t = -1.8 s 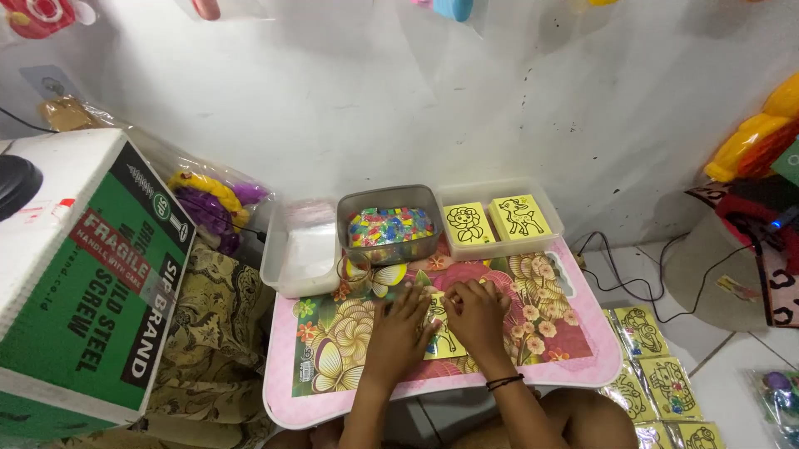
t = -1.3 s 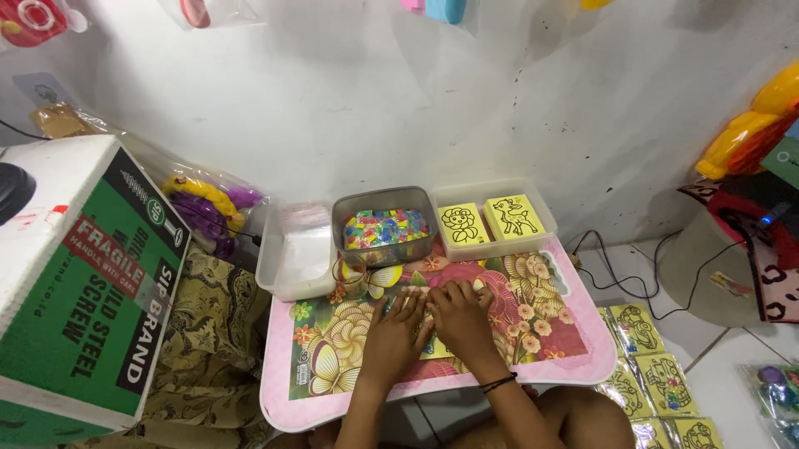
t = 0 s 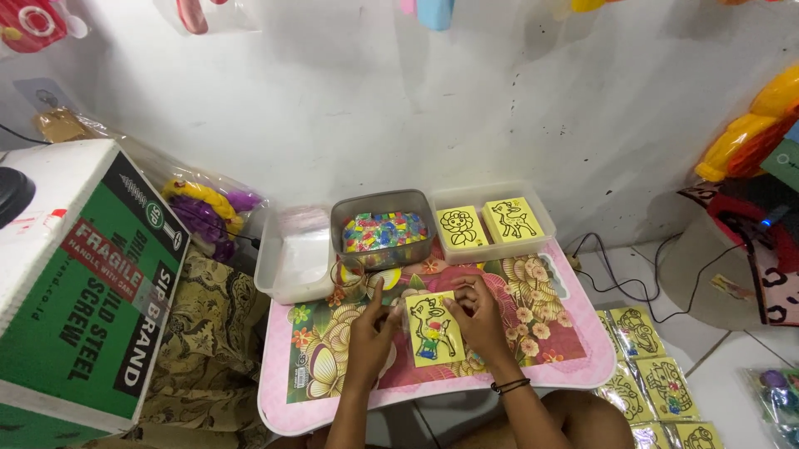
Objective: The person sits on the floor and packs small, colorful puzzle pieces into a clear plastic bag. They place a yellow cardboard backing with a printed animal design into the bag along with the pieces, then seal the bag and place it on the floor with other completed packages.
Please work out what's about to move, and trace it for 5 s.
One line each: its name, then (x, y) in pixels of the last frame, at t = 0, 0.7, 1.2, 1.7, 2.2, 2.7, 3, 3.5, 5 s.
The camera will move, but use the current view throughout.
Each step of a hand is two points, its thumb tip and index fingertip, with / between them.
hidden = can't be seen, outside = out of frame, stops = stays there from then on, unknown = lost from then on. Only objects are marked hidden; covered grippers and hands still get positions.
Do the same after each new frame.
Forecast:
bagged yellow deer card with colorful pieces: (434, 328) (430, 325) (432, 323) (449, 305) (468, 304) (644, 346) (748, 423) outside outside
left hand: (399, 308)/(379, 277) (396, 310)/(379, 278) (403, 314)/(380, 280) (400, 316)/(380, 282) (399, 314)/(385, 286) (408, 321)/(401, 291) (407, 321)/(400, 294) (393, 318)/(387, 291) (382, 318)/(390, 311)
right hand: (444, 300)/(450, 289) (440, 304)/(446, 285) (443, 301)/(448, 287) (466, 288)/(474, 278) (486, 288)/(490, 284) (667, 336)/(678, 332) (780, 415)/(787, 416) outside outside

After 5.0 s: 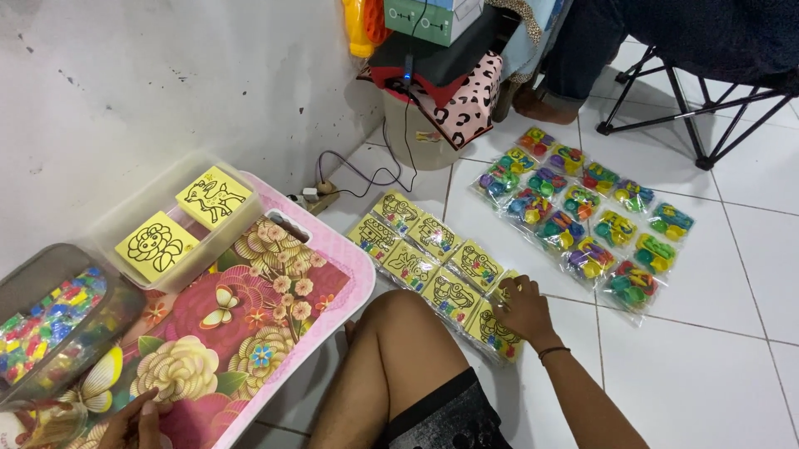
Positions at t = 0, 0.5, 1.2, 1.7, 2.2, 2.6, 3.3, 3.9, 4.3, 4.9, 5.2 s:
right hand: (494, 304)/(501, 289) (474, 334)/(475, 313) (502, 303)/(500, 288) (495, 299)/(494, 289) (492, 302)/(495, 289) (462, 282)/(463, 263) (445, 285)/(444, 263) (442, 289)/(447, 262) (441, 288)/(448, 262) (431, 255)/(436, 227) (334, 215)/(329, 181)

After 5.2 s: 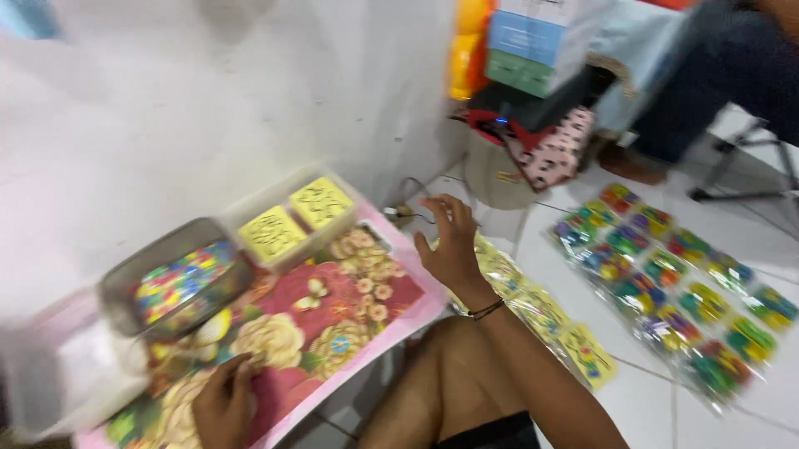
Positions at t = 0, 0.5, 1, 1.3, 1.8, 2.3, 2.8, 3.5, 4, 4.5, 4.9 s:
clear plastic bag: hidden hidden hidden hidden hidden hidden (41, 353) (242, 302) (264, 318) (262, 313) (257, 320)
left hand: (245, 365)/(249, 356) (247, 363)/(255, 356) (207, 368)/(209, 351) (76, 353)/(66, 337) (83, 380)/(84, 397) (127, 363)/(101, 362) (26, 357)/(41, 356) (223, 323)/(220, 323) (257, 350)/(258, 319) (248, 333)/(216, 318) (228, 332)/(230, 324)
right hand: (419, 234)/(421, 203) (253, 327)/(271, 328) (260, 321)/(282, 325) (265, 321)/(281, 319) (263, 317)/(283, 320) (262, 314)/(284, 316) (260, 316)/(284, 318) (296, 268)/(272, 303) (273, 298)/(273, 300) (276, 289)/(274, 286) (280, 281)/(273, 290)

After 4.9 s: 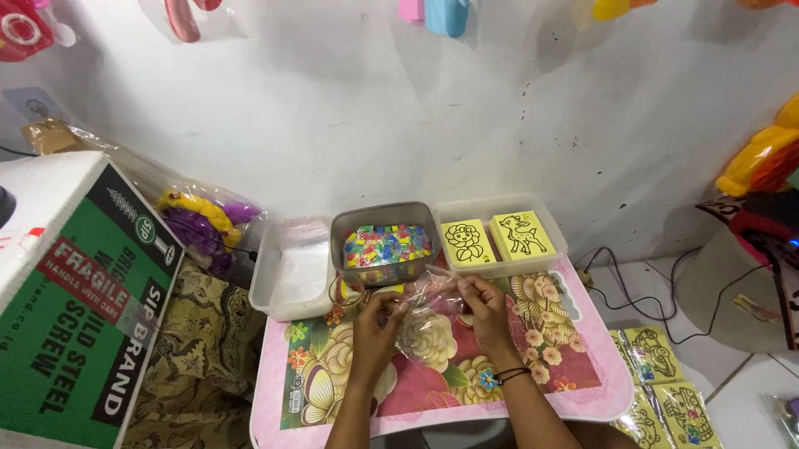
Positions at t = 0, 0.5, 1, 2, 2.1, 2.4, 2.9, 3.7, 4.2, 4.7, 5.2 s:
left hand: (406, 304)/(406, 297) (405, 311)/(399, 299) (407, 311)/(400, 299) (408, 315)/(394, 299) (411, 316)/(398, 299) (390, 307)/(393, 294) (402, 309)/(400, 293) (402, 314)/(392, 292) (404, 309)/(400, 326) (398, 306)/(402, 314) (398, 305)/(401, 312)
right hand: (459, 285)/(449, 289) (466, 287)/(462, 294) (459, 294)/(449, 306) (459, 292)/(451, 301) (457, 293)/(462, 317) (472, 285)/(458, 291) (482, 280)/(458, 276) (467, 285)/(451, 298) (468, 282)/(451, 288) (483, 276)/(456, 286) (490, 277)/(475, 270)

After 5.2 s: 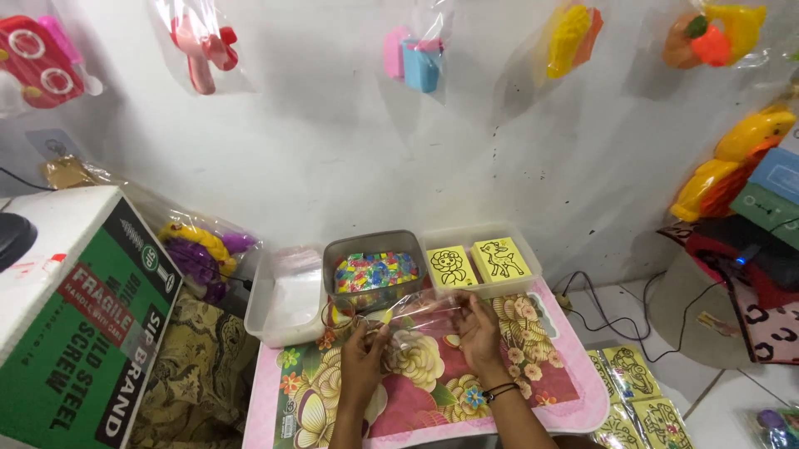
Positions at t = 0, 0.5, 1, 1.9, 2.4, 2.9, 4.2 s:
yellow deer card: (501, 259) (501, 259) (501, 259) (500, 247) (503, 258) (479, 310) (480, 315)
right hand: (472, 299)/(458, 293) (516, 278)/(503, 284) (494, 262)/(501, 266) (499, 270)/(483, 254) (523, 255)/(503, 248) (483, 317)/(488, 286) (485, 322)/(504, 285)

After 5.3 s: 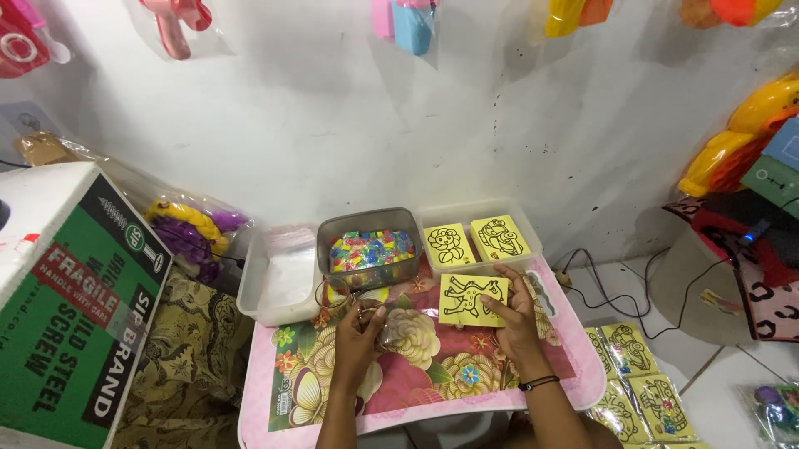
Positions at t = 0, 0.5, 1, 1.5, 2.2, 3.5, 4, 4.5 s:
clear plastic bag: (418, 319) (428, 317) (428, 317) (434, 315) (433, 315) (425, 319) (420, 322) (419, 323)
yellow deer card: (473, 301) (463, 309) (456, 315) (442, 314) (433, 313) (417, 321) (407, 322) (407, 324)
left hand: (384, 308)/(386, 309) (393, 319)/(399, 309) (397, 321)/(401, 311) (397, 320)/(405, 317) (406, 328)/(401, 327) (405, 327)/(403, 311) stops
right hand: (481, 298)/(495, 269) (475, 301)/(480, 271) (462, 306)/(473, 272) (470, 301)/(467, 273) (467, 306)/(478, 270) (458, 316)/(457, 282) (456, 321)/(449, 298) (457, 321)/(448, 306)

